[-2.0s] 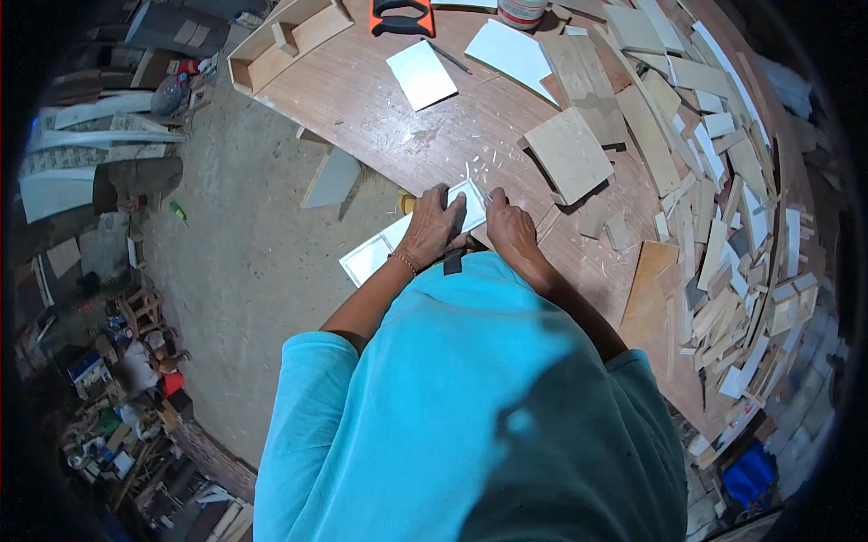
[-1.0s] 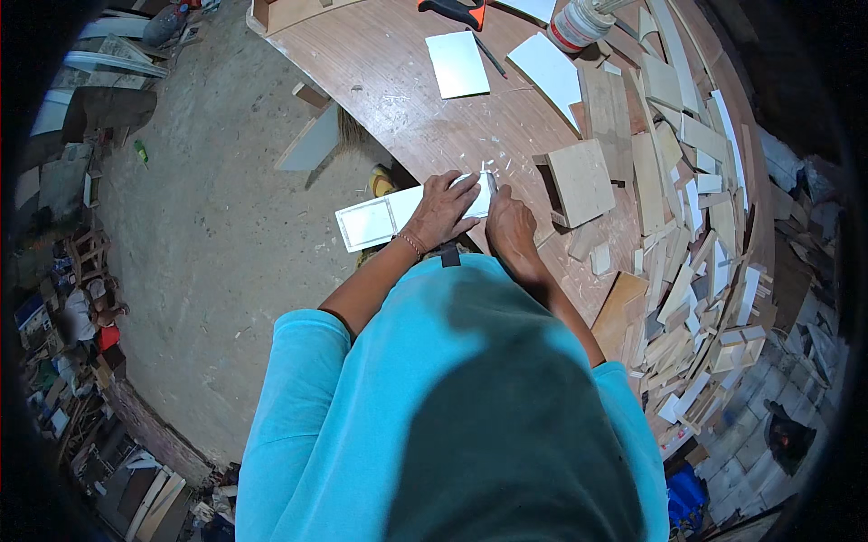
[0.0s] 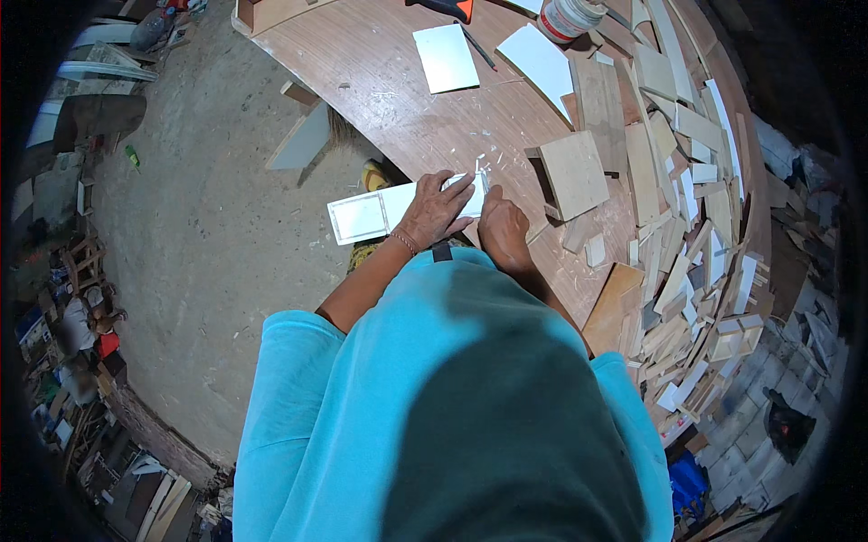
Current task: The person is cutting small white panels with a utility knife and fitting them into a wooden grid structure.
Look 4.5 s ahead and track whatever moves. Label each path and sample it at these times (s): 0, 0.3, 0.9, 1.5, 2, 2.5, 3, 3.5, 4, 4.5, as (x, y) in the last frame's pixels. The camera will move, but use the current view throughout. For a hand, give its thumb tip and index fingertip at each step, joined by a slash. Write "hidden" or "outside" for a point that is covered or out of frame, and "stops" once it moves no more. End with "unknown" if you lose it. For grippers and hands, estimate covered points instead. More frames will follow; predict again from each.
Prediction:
red utility knife: (490, 201) (493, 203) (498, 199) (499, 220) (489, 216) stops
left hand: (467, 221)/(472, 188) (468, 218)/(473, 186) (467, 218)/(469, 180) (453, 223)/(454, 183) (456, 229)/(454, 188) (456, 230)/(454, 189) (453, 230)/(452, 189) (450, 229)/(451, 189) (449, 232)/(452, 193) (446, 235)/(453, 194)
right hand: (488, 205)/(494, 204) (491, 208)/(496, 210) (491, 201)/(496, 188) (481, 203)/(487, 196) (478, 206)/(483, 201) (480, 205)/(485, 202) (480, 205)/(483, 201) (476, 212)/(476, 198) (476, 208)/(482, 204) (480, 209)/(485, 208)

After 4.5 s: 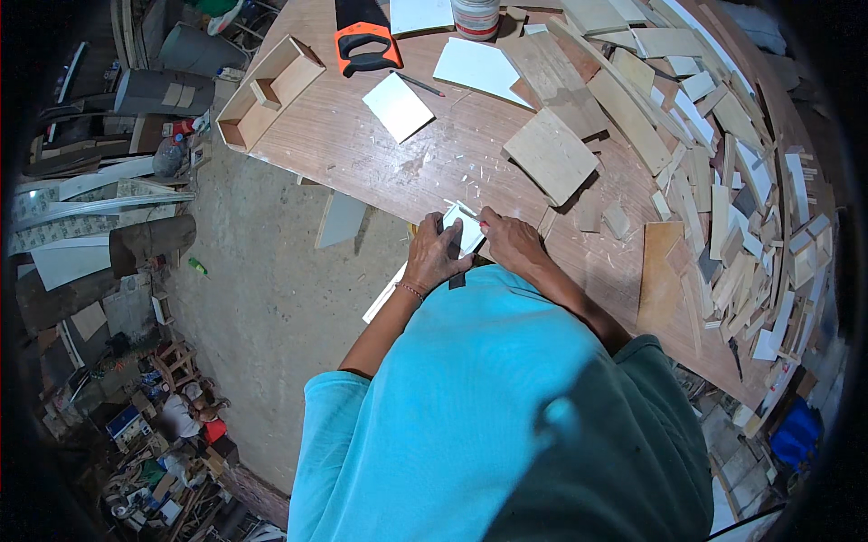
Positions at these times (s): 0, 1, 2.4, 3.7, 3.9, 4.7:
long white panel with raised frames: (423, 262) (424, 262) (421, 261) (428, 218) (435, 197) (430, 200)
red utility knife: (499, 233) (505, 236) (504, 235) (500, 160) (501, 126) (484, 101)
left hand: (467, 260)/(458, 221) (466, 259)/(457, 223) (467, 257)/(457, 221) (475, 210)/(442, 161) (436, 185)/(406, 158) (419, 195)/(416, 178)
right hand: (485, 226)/(491, 223) (488, 235)/(487, 226) (482, 236)/(476, 214) (468, 158)/(482, 171) (468, 121)/(484, 137) (454, 111)/(465, 109)

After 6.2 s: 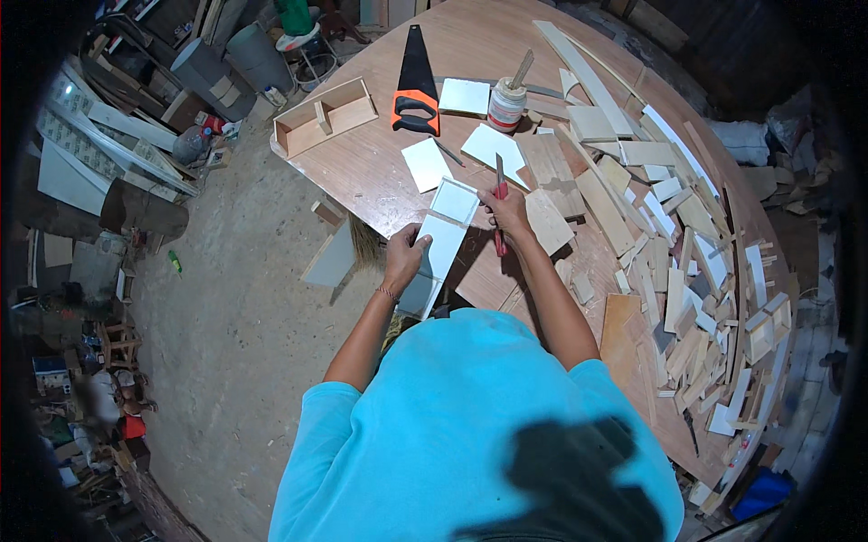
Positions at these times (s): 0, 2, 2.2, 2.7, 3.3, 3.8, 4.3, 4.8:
long white panel with raised frames: (438, 247) (411, 240) (410, 243) (411, 243) (412, 243) (410, 238) (412, 240) (433, 237)
red utility knife: (500, 201) (494, 251) (490, 250) (489, 249) (488, 251) (490, 266) (495, 262) (479, 259)
left hand: (429, 238)/(428, 233) (458, 237)/(447, 210) (464, 245)/(454, 215) unknown
right hand: (479, 191)/(481, 197) (489, 248)/(496, 248) (485, 244)/(493, 242) (487, 242)/(491, 242) (485, 247)/(489, 245) (489, 259)/(494, 258) (481, 241)/(489, 250) (464, 229)/(469, 235)

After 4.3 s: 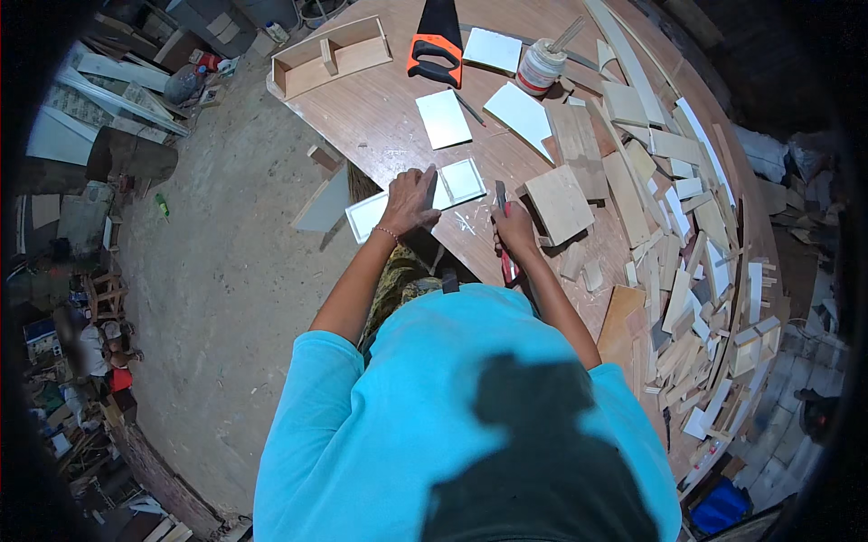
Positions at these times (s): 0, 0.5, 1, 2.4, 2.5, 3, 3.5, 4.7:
long white panel with raised frames: (416, 199) (442, 201) (425, 195) (445, 178) (444, 178) (445, 178) (448, 174) (430, 173)
red utility knife: (505, 233) (490, 231) (512, 230) (495, 238) (493, 240) (487, 239) (487, 239) (465, 214)
left hand: (436, 216)/(430, 166) (460, 216)/(439, 166) (433, 208)/(451, 172) (436, 229)/(437, 223) (435, 227)/(435, 221) (427, 222)/(426, 215) (424, 209)/(424, 201) (430, 166)/(419, 149)
right hand: (492, 208)/(499, 219) (478, 196)/(481, 202) (495, 207)/(500, 214) (477, 232)/(487, 232) (477, 233)/(487, 231) (471, 233)/(476, 230) (470, 229)/(474, 227) (461, 203)/(470, 210)

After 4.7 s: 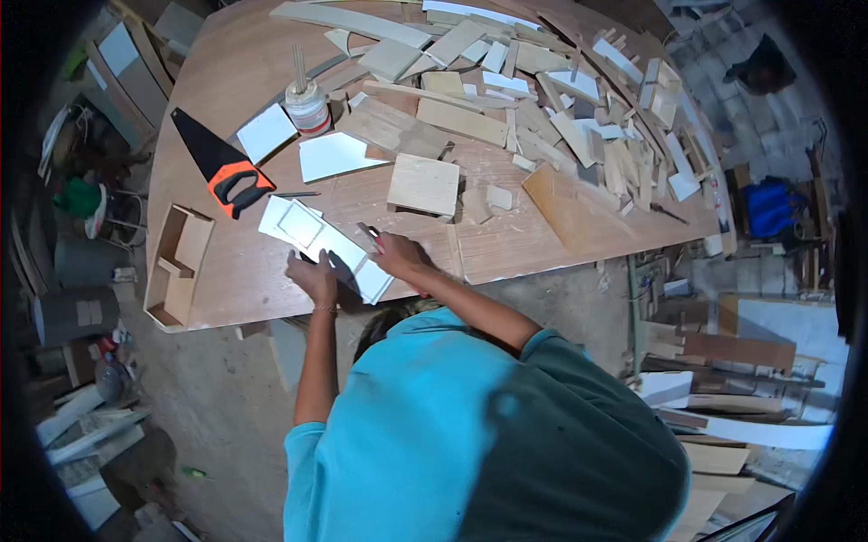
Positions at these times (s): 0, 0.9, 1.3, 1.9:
long white panel with raised frames: (335, 249) (319, 250) (311, 251) (308, 257)
red utility knife: (388, 252) (340, 214) (335, 206) (392, 222)
small white rectangular panel: (281, 217) (281, 217) (282, 215) (311, 253)
left hand: (330, 246)/(311, 241) (306, 265)/(294, 269) (367, 287)/(338, 272) (356, 283)/(333, 275)
right hand: (378, 248)/(388, 244) (327, 235)/(330, 206) (328, 229)/(336, 194) (369, 230)/(378, 223)

